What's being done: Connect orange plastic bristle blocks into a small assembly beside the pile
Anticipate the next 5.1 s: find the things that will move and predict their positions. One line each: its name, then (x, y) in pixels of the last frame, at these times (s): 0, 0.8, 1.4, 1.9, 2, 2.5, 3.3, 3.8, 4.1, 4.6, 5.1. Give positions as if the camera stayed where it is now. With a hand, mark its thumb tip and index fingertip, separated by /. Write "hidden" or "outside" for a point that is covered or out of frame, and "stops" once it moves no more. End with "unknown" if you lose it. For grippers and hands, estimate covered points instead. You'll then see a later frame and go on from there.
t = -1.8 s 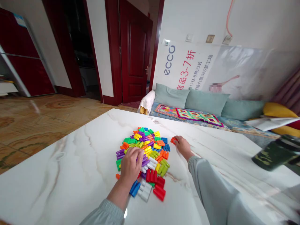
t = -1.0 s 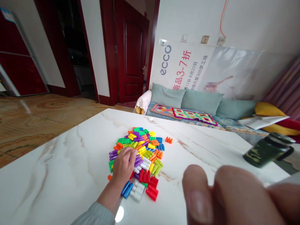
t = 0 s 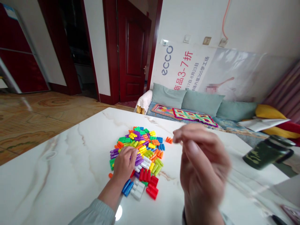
orange bristle block: (160, 154) (159, 153) (179, 141) (176, 143) (175, 143) (174, 141) (170, 141) (175, 141) stops

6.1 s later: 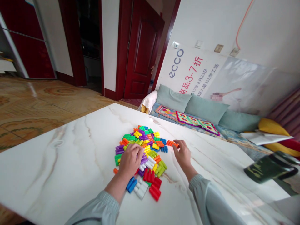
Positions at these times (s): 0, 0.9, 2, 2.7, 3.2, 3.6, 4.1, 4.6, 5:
purple bristle block: (144, 159) (144, 159) (142, 159) (139, 147) (140, 148) (142, 152) (141, 154) (144, 153) (144, 153)
red bristle block: (149, 176) (149, 176) (149, 176) (149, 176) (149, 176) (149, 176) (149, 176) (148, 177) (151, 166)
left hand: (143, 149)/(143, 152) (143, 150)/(144, 152) (146, 161)/(146, 154) (138, 147)/(140, 143) (139, 146)/(137, 140) (145, 152)/(145, 151) (145, 153)/(146, 153) (152, 195)/(157, 175) (154, 166)/(157, 164)
right hand: (175, 146)/(174, 143) (161, 147)/(157, 142) (162, 162)/(161, 155) (160, 162)/(159, 156) (159, 162)/(159, 153) (159, 161)/(157, 154) (160, 162)/(158, 158) (160, 160)/(158, 158) (162, 159)/(160, 156)

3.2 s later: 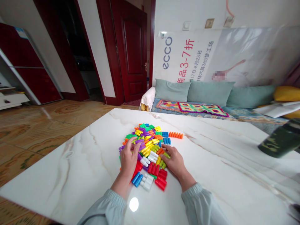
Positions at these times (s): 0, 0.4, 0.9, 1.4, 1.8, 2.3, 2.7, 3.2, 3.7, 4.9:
purple bristle block: (139, 144) (142, 148) (141, 150) (143, 148) (143, 148) (143, 148) hidden hidden hidden hidden
red bristle block: (154, 169) (154, 169) (154, 169) (153, 170) (154, 159) (153, 156) (175, 143) (176, 142) (177, 141) (172, 140)
left hand: (138, 143)/(136, 138) (146, 148)/(146, 146) (146, 148)/(146, 148) (157, 186)/(159, 167) (155, 159)/(158, 157) (153, 155)/(153, 152) (150, 152)/(152, 149) (151, 153)/(154, 152) stops
right hand: (163, 155)/(162, 146) (162, 154)/(160, 147) (162, 154)/(160, 151) (163, 153)/(161, 151) (162, 151)/(160, 148) (154, 158)/(154, 153) (174, 144)/(176, 143) (175, 142)/(177, 142) (176, 142)/(178, 141) (175, 142)/(175, 140)

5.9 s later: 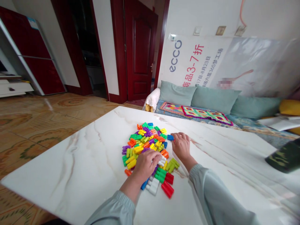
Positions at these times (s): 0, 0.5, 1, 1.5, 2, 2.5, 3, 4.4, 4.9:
blue bristle block: (170, 137) (177, 136) (185, 133) (188, 148) (186, 145) (186, 146) (174, 145) (162, 143) (162, 143)
left hand: (160, 155)/(161, 157) (160, 155)/(162, 157) (160, 155)/(162, 158) (160, 156)/(161, 157) (159, 155)/(161, 157) (160, 156)/(161, 157) (159, 155)/(161, 157) (132, 181)/(136, 172) (135, 181)/(141, 164)
right hand: (174, 141)/(171, 135) (168, 138)/(166, 138) (184, 134)/(184, 131) (190, 150)/(188, 145) (191, 147)/(190, 144) (190, 148)/(189, 145) (176, 146)/(178, 145) (173, 152)/(171, 153) (172, 153)/(170, 154)

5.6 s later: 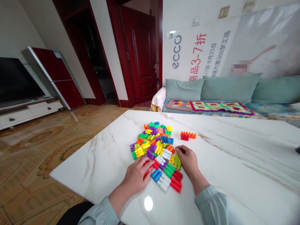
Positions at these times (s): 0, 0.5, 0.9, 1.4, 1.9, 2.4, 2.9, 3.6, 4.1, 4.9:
orange and red bristle blocks: (147, 169) (149, 146) (149, 138) (154, 140) (157, 145) (149, 139) (152, 142) (147, 141) stops
green bristle block: (170, 170) (170, 170) (170, 170) (170, 170) (170, 170) (170, 170) (170, 170) (167, 164) (163, 153) (162, 153)
left hand: (150, 170)/(155, 163) (147, 142)/(151, 141) (143, 136)/(148, 130) (156, 140)/(155, 131) (161, 144)/(162, 140) (148, 137)/(146, 132) (158, 144)/(156, 131) (173, 168)/(175, 161) (157, 149)/(163, 149) (162, 151)/(163, 151)
right hand: (178, 149)/(176, 150) (178, 149)/(176, 150) (177, 149)/(176, 150) (172, 148)/(171, 146) (165, 152)/(164, 153) (176, 147)/(175, 144) (170, 151)/(167, 145) (179, 147)/(178, 147) (178, 149)/(177, 147) (172, 154)/(171, 145)

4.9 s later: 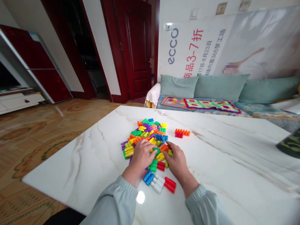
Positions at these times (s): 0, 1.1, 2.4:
orange bristle block: (164, 148) (159, 146) (154, 147)
left hand: (156, 150)/(157, 149) (159, 150)/(160, 142) (150, 144)/(156, 143)
right hand: (166, 152)/(165, 143) (163, 150)/(163, 143) (160, 173)/(160, 167)

